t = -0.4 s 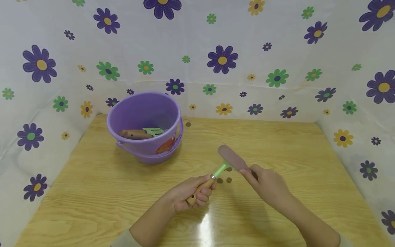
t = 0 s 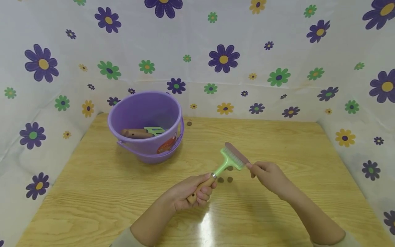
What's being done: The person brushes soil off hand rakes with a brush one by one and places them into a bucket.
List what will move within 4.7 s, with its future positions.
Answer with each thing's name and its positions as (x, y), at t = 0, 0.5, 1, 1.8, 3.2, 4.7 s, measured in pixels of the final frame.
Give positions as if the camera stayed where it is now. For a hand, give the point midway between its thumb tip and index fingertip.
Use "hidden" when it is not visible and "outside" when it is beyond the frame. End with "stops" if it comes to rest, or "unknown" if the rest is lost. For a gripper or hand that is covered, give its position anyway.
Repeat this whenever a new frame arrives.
pinkish-brown brush with white bristles: (243, 160) (244, 160) (244, 162) (249, 156) (230, 173) (243, 162)
right hand: (241, 169) (244, 169) (242, 171) (244, 165) (227, 180) (241, 171)

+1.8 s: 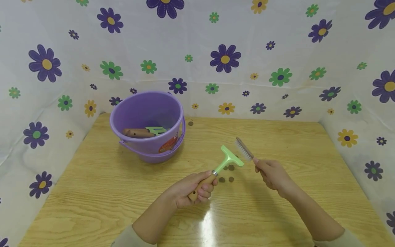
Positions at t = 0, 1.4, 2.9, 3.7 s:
pinkish-brown brush with white bristles: (251, 156) (232, 173) (244, 162) (248, 170)
right hand: (245, 164) (229, 179) (242, 170) (246, 176)

